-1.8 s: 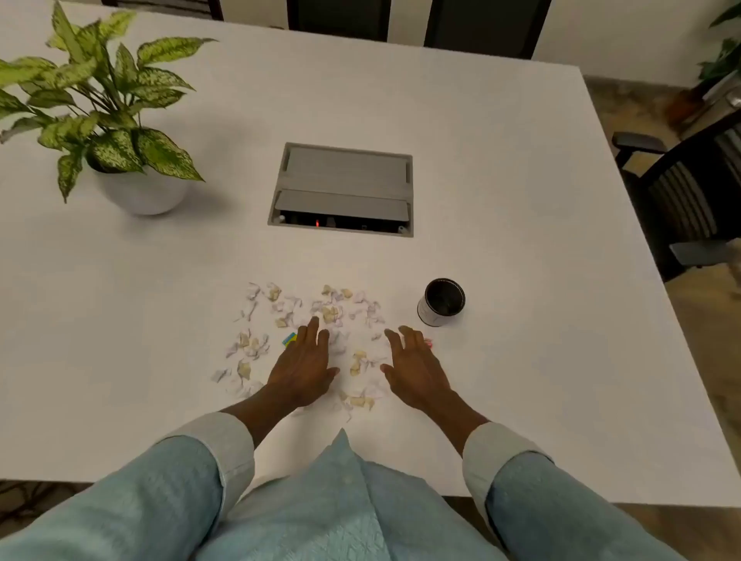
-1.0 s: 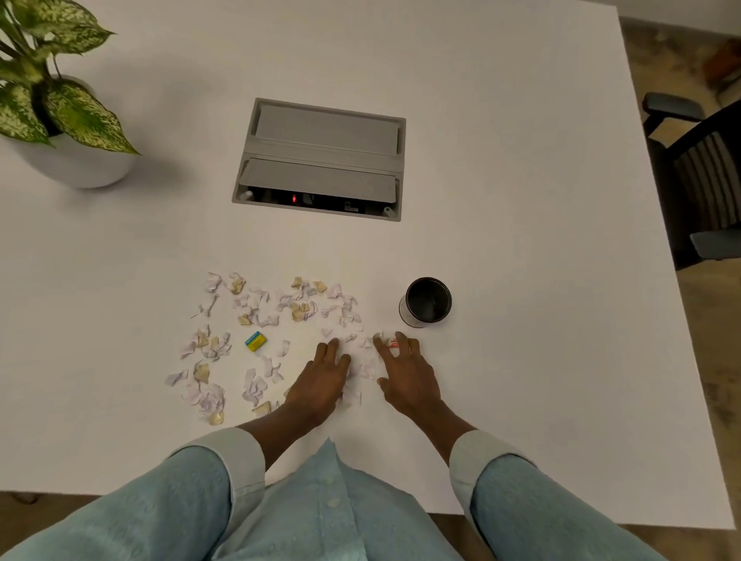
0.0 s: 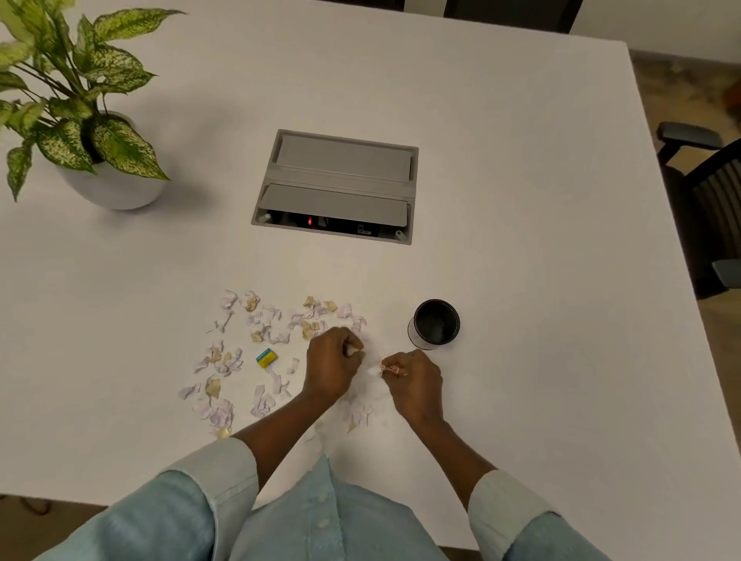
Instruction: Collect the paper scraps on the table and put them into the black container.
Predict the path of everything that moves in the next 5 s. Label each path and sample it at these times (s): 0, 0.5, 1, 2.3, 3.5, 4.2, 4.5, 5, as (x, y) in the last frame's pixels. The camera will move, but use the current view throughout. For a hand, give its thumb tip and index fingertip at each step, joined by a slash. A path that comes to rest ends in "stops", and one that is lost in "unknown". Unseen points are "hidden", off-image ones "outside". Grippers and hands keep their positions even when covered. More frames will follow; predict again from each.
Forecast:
small red and white eraser: (391, 369) (458, 321) hidden hidden hidden hidden hidden hidden
crumpled paper scraps: (368, 360) (441, 316) (440, 327) (362, 396) (429, 323) (277, 344) (361, 384) (373, 383)
left hand: (356, 357)/(358, 352) (428, 310)/(427, 306) (432, 310)/(440, 311) (334, 394)/(340, 394) (414, 317)/(419, 314) (362, 435)/(334, 368) (355, 442)/(347, 397) (343, 403)/(348, 406)
right hand: (388, 370)/(385, 365) (452, 322)/(453, 316) (460, 331)/(453, 319) (378, 395)/(377, 394) (442, 324)/(443, 313) (357, 403)/(372, 364) (361, 393)/(365, 372) (387, 382)/(383, 378)

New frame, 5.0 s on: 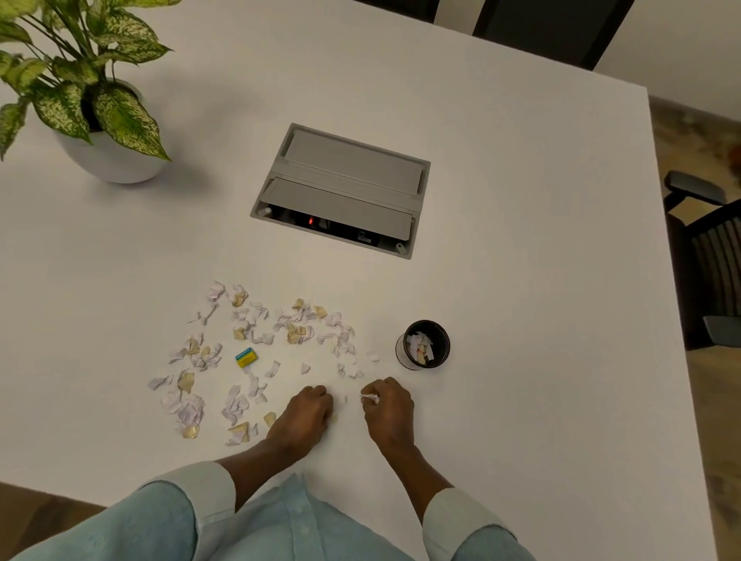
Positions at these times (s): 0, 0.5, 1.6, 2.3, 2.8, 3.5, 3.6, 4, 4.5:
crumpled paper scraps: (353, 398) (409, 355) (268, 332) (333, 353) (335, 369) (425, 341) (426, 343) (426, 347) (243, 335)
left hand: (319, 415)/(324, 419) (384, 355)/(386, 351) (319, 376)/(306, 340) (310, 381)/(318, 362) (311, 375)/(321, 371) (410, 339)/(413, 338) (414, 338)/(416, 338) (414, 338)/(416, 339) (320, 351)/(313, 321)
right hand: (368, 399)/(364, 395) (409, 361)/(413, 357) (348, 401)/(365, 368) (343, 402)/(341, 368) (358, 389)/(351, 389) (437, 349)/(437, 345) (441, 351)/(440, 345) (436, 353)/(434, 340) (350, 378)/(356, 356)

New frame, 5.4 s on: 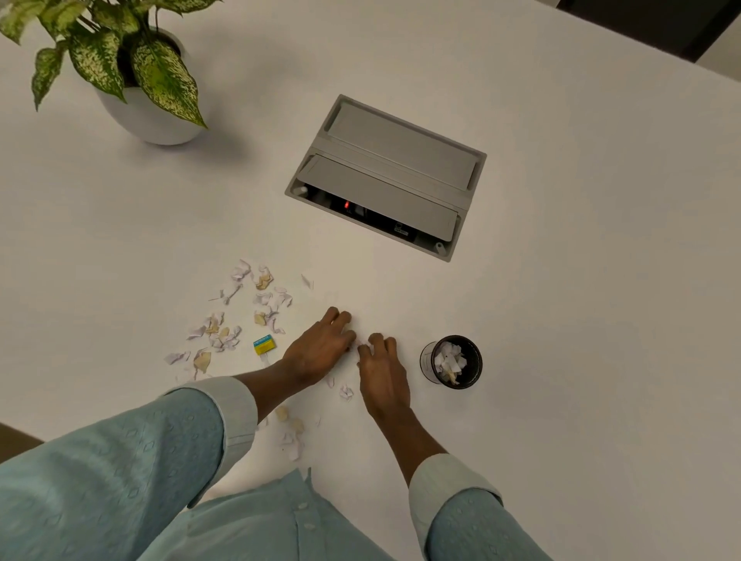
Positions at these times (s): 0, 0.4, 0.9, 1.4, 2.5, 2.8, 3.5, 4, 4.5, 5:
crumpled paper scraps: (354, 345) (350, 359) (398, 372) (464, 364) (234, 334) (234, 334) (341, 391) (371, 394) (464, 362) (226, 342)
left hand: (346, 343)/(346, 339) (324, 352)/(331, 353) (394, 366)/(395, 364) (453, 367)/(459, 363) (307, 409)/(304, 354) (327, 400)/(324, 349) (328, 395)/(329, 393) (349, 385)/(347, 389) (456, 362)/(455, 365) (371, 385)/(368, 386)
right hand: (368, 380)/(364, 360) (368, 380)/(365, 376) (407, 387)/(410, 381) (467, 374)/(471, 365) (343, 413)/(369, 358) (341, 404)/(359, 347) (342, 396)/(341, 391) (374, 416)/(376, 411) (463, 376)/(468, 374) (438, 403)/(428, 392)

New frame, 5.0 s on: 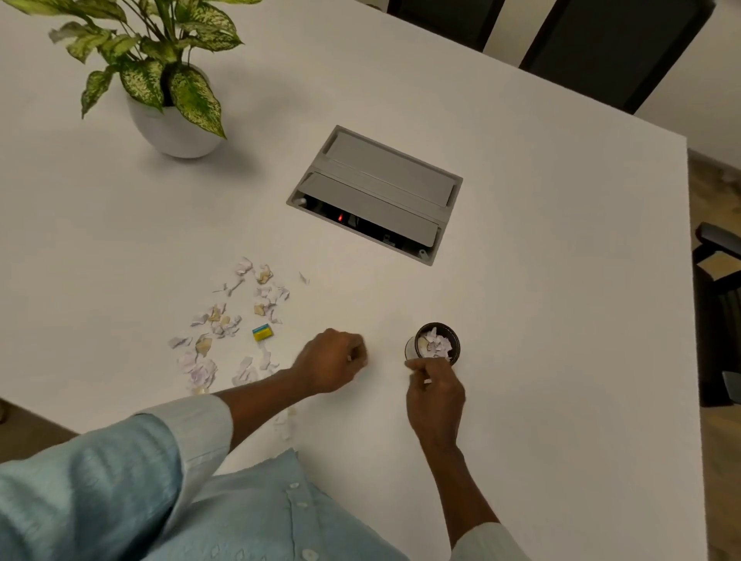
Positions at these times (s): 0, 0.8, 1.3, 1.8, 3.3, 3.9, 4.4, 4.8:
crumpled paper scraps: (229, 324) (229, 324) (283, 405) (291, 401) (226, 324) (226, 324) (280, 370) (292, 388)
left hand: (361, 360)/(358, 361) (252, 428)/(261, 377) (269, 410)/(286, 388) (265, 405)/(273, 402) (360, 359)/(360, 357) (255, 419)/(248, 370) (272, 438)/(270, 364) (275, 403)/(288, 363)
right hand: (421, 377)/(412, 365) (278, 444)/(304, 393) (284, 421)/(286, 408) (315, 411)/(310, 407) (385, 362)/(378, 352) (292, 417)/(317, 361) (288, 405)/(293, 373) (300, 398)/(299, 397)

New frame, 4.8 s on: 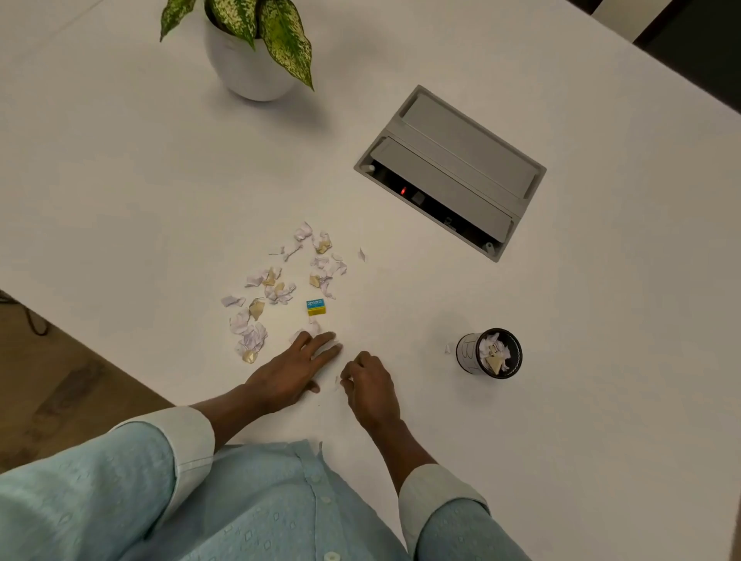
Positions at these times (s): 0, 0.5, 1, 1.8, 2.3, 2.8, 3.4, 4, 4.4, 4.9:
crumpled paper scraps: (339, 368) (329, 367) (337, 368) (502, 355) (484, 349) (283, 286) stops
left hand: (322, 380)/(339, 342) (313, 364)/(323, 364) (335, 364)/(339, 364) (504, 344)/(508, 345) (466, 326)/(473, 331) (370, 406)/(396, 328) (364, 407)/(397, 327) stops
right hand: (347, 380)/(346, 379) (333, 388)/(336, 375) (368, 394)/(362, 392) (523, 368)/(526, 363) (517, 368)/(513, 355) (481, 363)/(487, 346) (477, 360)/(484, 363) (452, 377)/(444, 363) (436, 373)/(434, 354) (431, 394)/(429, 373)

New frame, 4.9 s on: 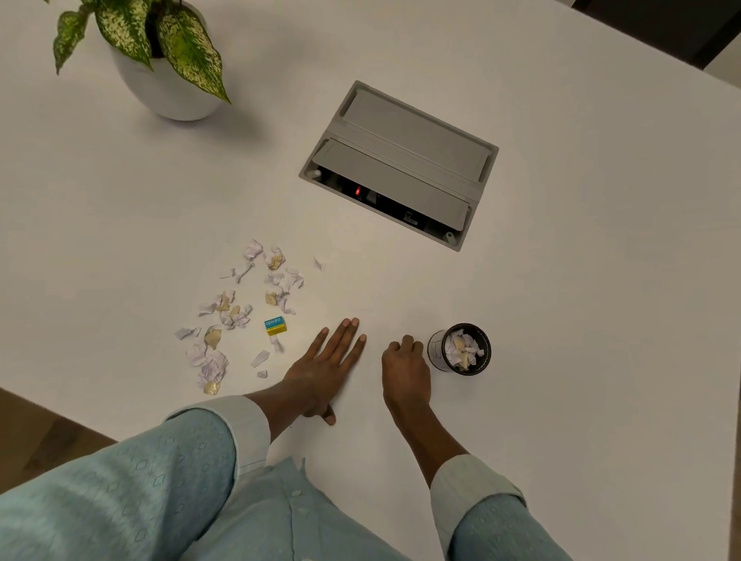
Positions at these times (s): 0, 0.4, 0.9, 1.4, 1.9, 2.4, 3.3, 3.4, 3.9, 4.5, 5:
blue and yellow eraser: (276, 325) (276, 325) (276, 325) (276, 325) (276, 325) (259, 350) (314, 387) (330, 387) (454, 362) (480, 352) (475, 354)
crumpled paper scraps: (240, 309) (240, 309) (240, 309) (240, 309) (240, 309) (237, 361) (260, 373) (276, 372) (423, 352) (477, 357) (240, 304)
left hand: (335, 419)/(359, 334) (336, 417)/(359, 334) (335, 416)/(355, 337) (274, 409)/(271, 377) (227, 406)/(181, 336) (218, 386)/(217, 327) (251, 378)/(254, 379) (270, 377)/(273, 376) (423, 358)/(424, 357) (470, 361)/(472, 338) (307, 374)/(305, 375)
right hand: (405, 399)/(399, 377) (420, 365)/(412, 356) (470, 357)/(464, 345) (346, 366)/(346, 354) (253, 391)/(282, 320) (251, 378)/(250, 345) (311, 394)/(302, 387) (327, 394)/(318, 385) (440, 361)/(447, 350) (496, 373)/(489, 346) (378, 366)/(373, 360)

